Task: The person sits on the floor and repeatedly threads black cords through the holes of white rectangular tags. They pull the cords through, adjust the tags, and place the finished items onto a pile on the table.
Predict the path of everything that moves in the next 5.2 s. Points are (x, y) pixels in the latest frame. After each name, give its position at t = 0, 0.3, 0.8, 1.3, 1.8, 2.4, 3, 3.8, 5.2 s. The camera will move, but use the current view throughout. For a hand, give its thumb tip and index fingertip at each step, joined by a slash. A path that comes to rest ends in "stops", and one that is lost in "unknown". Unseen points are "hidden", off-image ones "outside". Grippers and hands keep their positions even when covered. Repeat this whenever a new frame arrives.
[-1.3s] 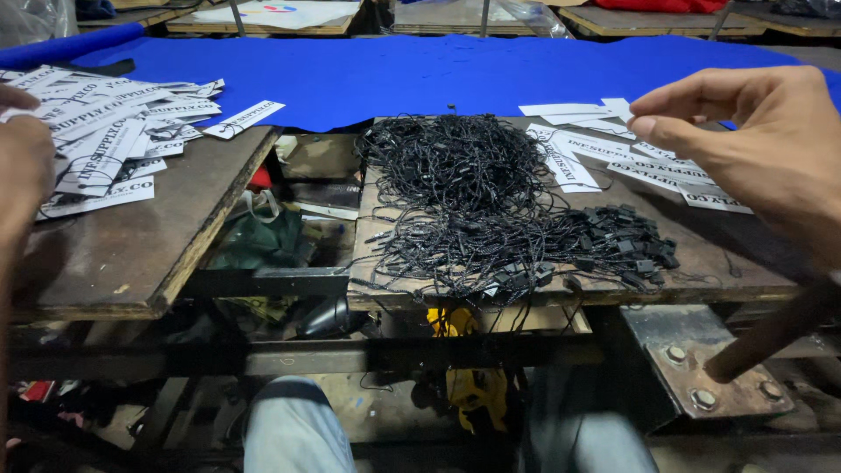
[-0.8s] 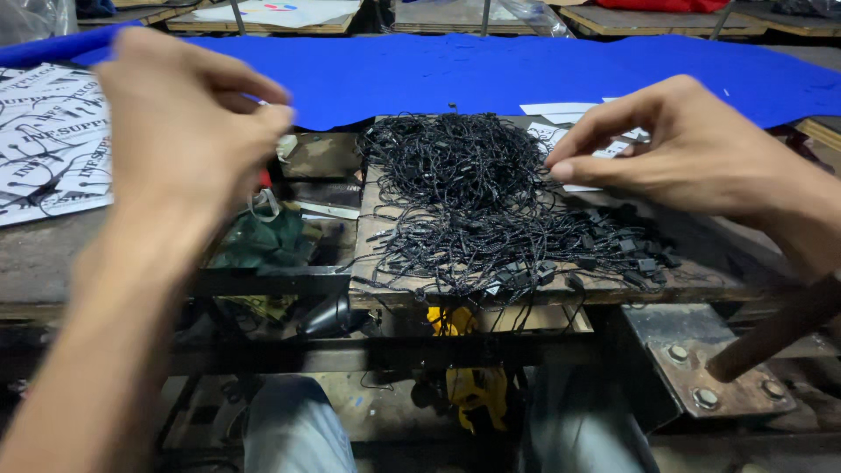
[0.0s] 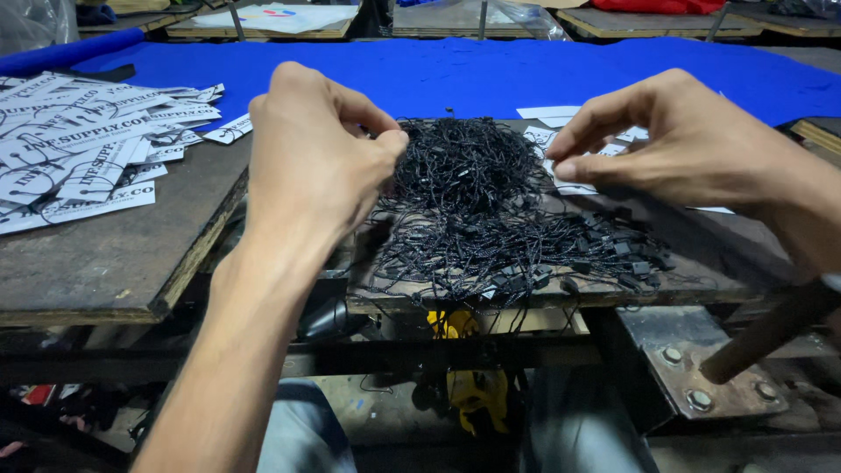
black cord: hidden hidden hidden hidden (457, 115) (453, 125) (430, 171) (465, 178) (484, 159)
white printed tag: (638, 179) (638, 179) (638, 179) (638, 179) (638, 179) (644, 186) (649, 185) (630, 187) (541, 166)
left hand: (387, 139)/(403, 146) (398, 173)/(403, 184) (396, 125)/(405, 147) (365, 157)/(391, 164) (460, 114)/(460, 124) (451, 137)/(458, 127) (414, 175)/(428, 176) (440, 175)/(461, 192) (463, 158)/(476, 174)
right hand: (558, 175)/(552, 171) (585, 163)/(581, 159) (597, 159)/(604, 154) (607, 156)/(614, 161) (588, 162)/(598, 157) (598, 168)/(608, 170) (603, 171)/(636, 187) (585, 171)/(601, 183) (570, 125)/(573, 91)

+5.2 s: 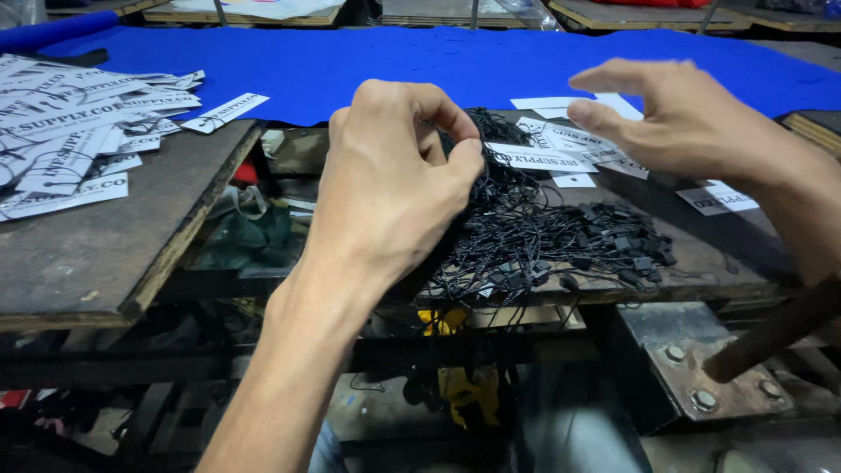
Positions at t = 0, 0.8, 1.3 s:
black cord: (482, 148) (493, 149) (474, 126)
left hand: (460, 147)/(474, 165) (468, 148)/(488, 165) (455, 123)/(467, 148)
right hand: (570, 115)/(572, 79) (547, 131)/(538, 125) (552, 134)/(531, 130)

